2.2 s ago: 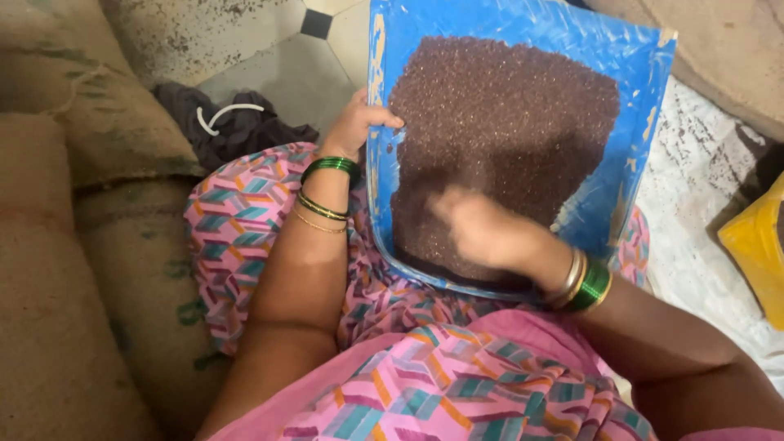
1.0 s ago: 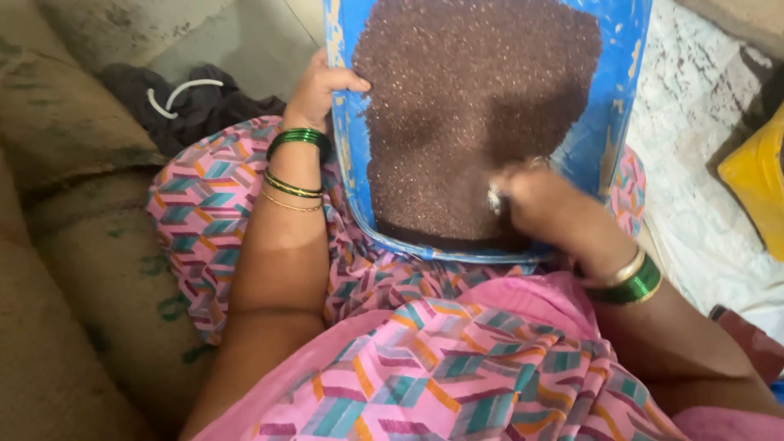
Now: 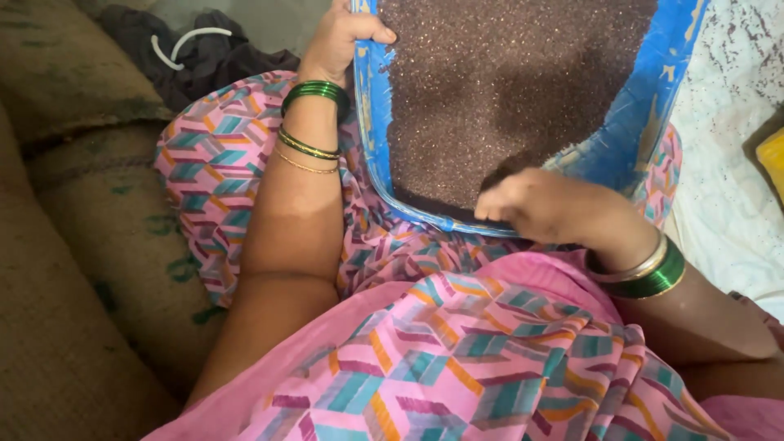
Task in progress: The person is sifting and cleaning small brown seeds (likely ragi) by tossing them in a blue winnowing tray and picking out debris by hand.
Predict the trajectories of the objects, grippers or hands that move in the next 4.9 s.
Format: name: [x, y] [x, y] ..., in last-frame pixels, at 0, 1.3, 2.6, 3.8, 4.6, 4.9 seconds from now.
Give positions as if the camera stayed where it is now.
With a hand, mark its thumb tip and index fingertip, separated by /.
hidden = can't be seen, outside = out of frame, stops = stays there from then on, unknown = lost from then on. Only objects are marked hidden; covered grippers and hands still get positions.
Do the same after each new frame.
blue winnowing tray: [514, 74] [520, 64] [509, 66] [518, 62] [517, 55] [517, 67]
left hand: [382, 32]/[374, 3] [389, 40]/[388, 20] [381, 15]/outside [385, 15]/outside [385, 19]/outside [384, 24]/[384, 0]
right hand: [514, 199]/[482, 199] [440, 185]/[401, 168] [600, 80]/[565, 30] [623, 64]/[595, 57] [614, 33]/outside [594, 143]/[553, 141]

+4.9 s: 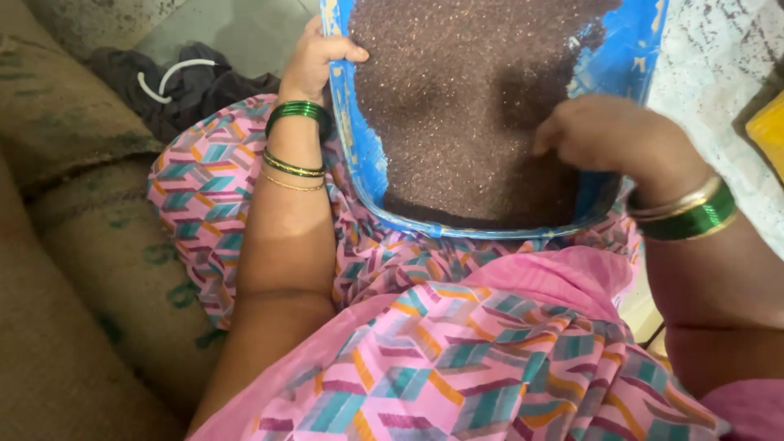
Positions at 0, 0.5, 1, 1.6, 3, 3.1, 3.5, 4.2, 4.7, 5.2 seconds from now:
blue winnowing tray: [488, 76] [484, 73] [491, 73] [492, 62] [496, 78] [493, 74] [496, 75] [479, 70] [480, 74] [464, 71]
left hand: [354, 50]/[352, 28] [353, 48]/[351, 26] [358, 51]/[350, 33] [359, 42]/[356, 30] [365, 48]/[366, 33] [365, 46]/[366, 30] [363, 47]/[363, 32] [351, 64]/[353, 45] [350, 67]/[354, 43] [341, 64]/[345, 42]
right hand: [571, 141]/[532, 143] [486, 134]/[450, 119] [486, 55]/[446, 39] [461, 34]/[413, 19] [529, 38]/[506, 14] [497, 88]/[463, 65] [494, 228]/[452, 226] [495, 204]/[463, 187] [537, 226]/[526, 233] [616, 76]/[620, 46]

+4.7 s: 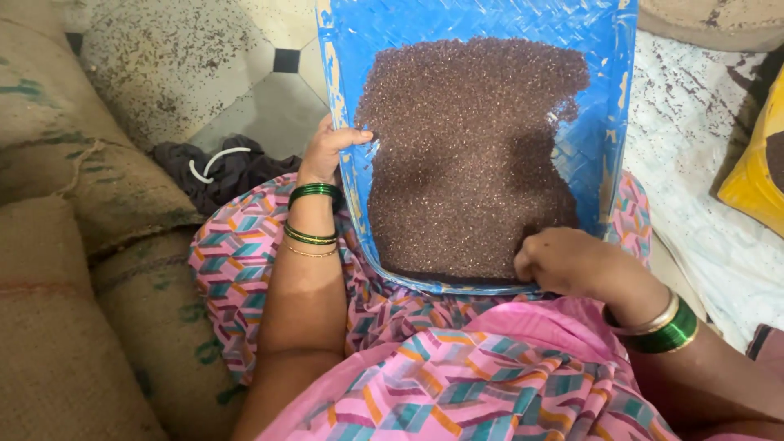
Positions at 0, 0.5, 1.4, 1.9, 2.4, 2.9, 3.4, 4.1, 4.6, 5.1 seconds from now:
blue winnowing tray: [478, 135] [463, 135] [458, 111] outside outside [415, 27] outside [399, 22] outside outside
pile of small brown seeds: [468, 157] [460, 155] [442, 150] outside [400, 13] [408, 65] outside [393, 52] outside outside
left hand: [363, 133]/[366, 113] [355, 131]/[358, 112] [350, 169]/[348, 157] outside/[299, 7] [300, 25]/[307, 35] [322, 69]/[317, 84] [305, 59]/[300, 62] [307, 75]/[299, 87] [282, 76]/[282, 74] [274, 4]/[280, 4]
right hand: [540, 269]/[530, 276] [597, 137]/[597, 112] [554, 156]/[552, 154] outside [517, 15]/outside [502, 63]/[500, 50] [503, 42]/[511, 23] [482, 53]/[487, 35] [499, 63]/[511, 47] [554, 17]/outside

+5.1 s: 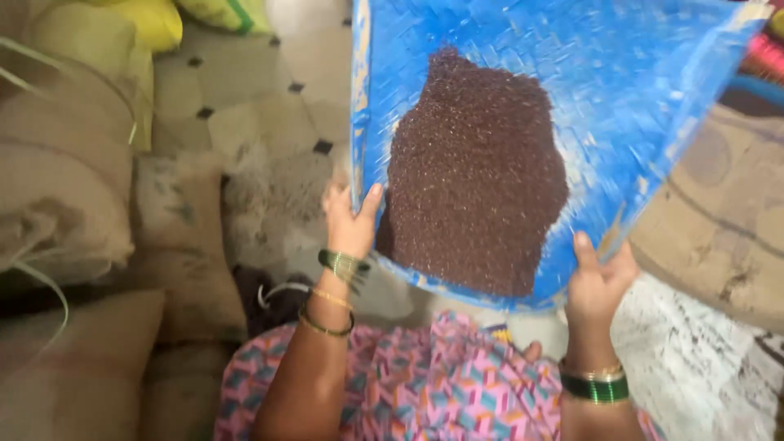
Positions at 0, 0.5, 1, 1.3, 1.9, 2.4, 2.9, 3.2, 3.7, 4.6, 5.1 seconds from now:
blue winnowing tray: [514, 145] [485, 185] [470, 209] [496, 184] [514, 154] [475, 198] [463, 217] [490, 249] [512, 283] stops
pile of small brown seeds: [473, 179] [464, 219] [461, 233] [465, 209] [478, 185] [458, 232] [454, 253] [476, 289] [495, 333] [490, 336] [487, 339]
left hand: [372, 194]/[374, 192] [384, 224]/[381, 225] [394, 225]/[383, 230] [373, 235]/[366, 226] [383, 197]/[384, 198] [381, 231]/[378, 230] [386, 248]/[382, 250] [386, 273]/[399, 262] [412, 287]/[416, 264] stops
right hand: [572, 240]/[583, 222] [548, 252]/[551, 245] [535, 246]/[533, 238] [552, 266]/[559, 252] [584, 237]/[594, 223] [543, 257]/[549, 247] [529, 262]/[534, 254] [573, 307]/[580, 307] [584, 333]/[610, 311] [504, 305]/[496, 296] [513, 297]/[518, 294]

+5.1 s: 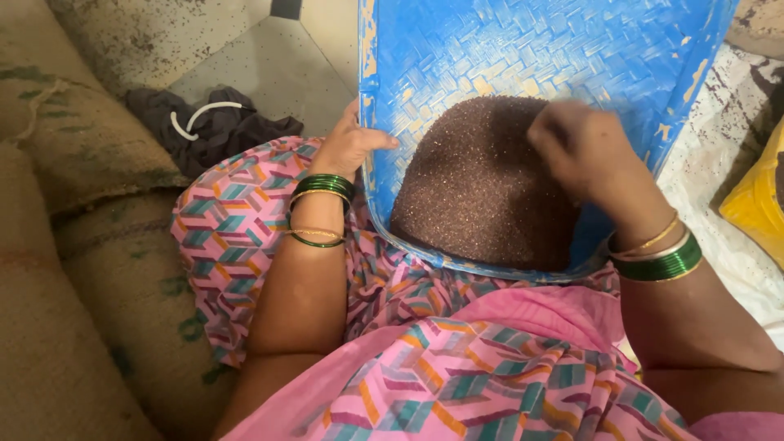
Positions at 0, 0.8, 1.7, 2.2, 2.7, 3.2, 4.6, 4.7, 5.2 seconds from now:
blue winnowing tray: [529, 116] [526, 124] [511, 107] [512, 112] [522, 111] [510, 113] [527, 100] [504, 110] [484, 100]
pile of small brown seeds: [490, 186] [490, 181] [481, 144] [486, 142] [489, 130] [485, 140] [512, 130] [502, 150] [466, 139]
left hand: [392, 140]/[396, 96] [392, 145]/[396, 104] [384, 143]/[386, 111] [385, 147]/[387, 111] [398, 138]/[398, 108] [399, 141]/[400, 106] [420, 175]/[422, 118] [397, 160]/[407, 141] [368, 128]/[373, 115]
right hand: [534, 133]/[540, 127] [479, 239]/[442, 215] [539, 176]/[497, 135] [546, 234]/[535, 238] [457, 256]/[418, 239] [501, 122]/[484, 67] [626, 147]/[615, 167] [620, 141]/[611, 167] [596, 131]/[590, 132]

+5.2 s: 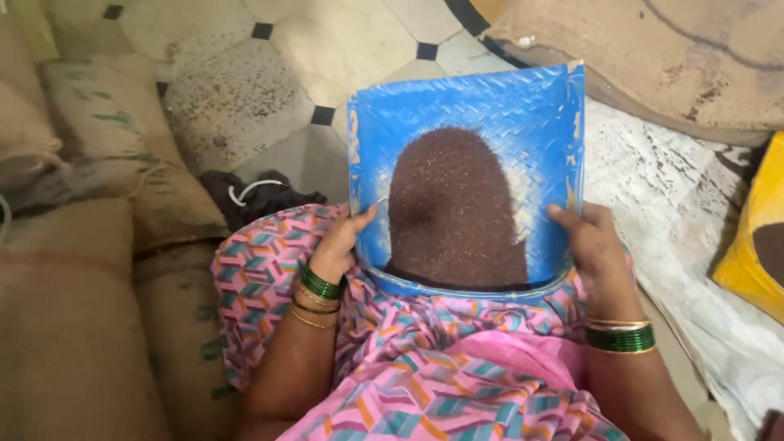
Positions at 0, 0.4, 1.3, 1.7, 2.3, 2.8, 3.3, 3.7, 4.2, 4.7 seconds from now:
blue winnowing tray: [466, 184] [542, 45] [444, 114] [497, 45] [494, 68] [476, 79] [443, 153] [502, 23] [440, 130] [434, 140]
pile of small brown seeds: [453, 213] [509, 50] [453, 127] [473, 76] [464, 106] [454, 123] [434, 186] [465, 59] [432, 166] [436, 181]
left hand: [375, 205]/[380, 197] [349, 95]/[355, 81] [357, 144]/[358, 146] [348, 118]/[350, 116] [361, 135]/[348, 124] [370, 129]/[363, 130] [367, 182]/[361, 186] [349, 117]/[350, 112] [359, 187]/[361, 183] [339, 182]/[353, 175]
right hand: [557, 206]/[555, 207] [666, 111]/[670, 89] [523, 148]/[524, 147] [588, 129]/[594, 117] [577, 146]/[581, 134] [559, 137]/[561, 130] [518, 181]/[519, 185] [578, 129]/[583, 120] [518, 178]/[517, 172] [505, 203]/[510, 171]

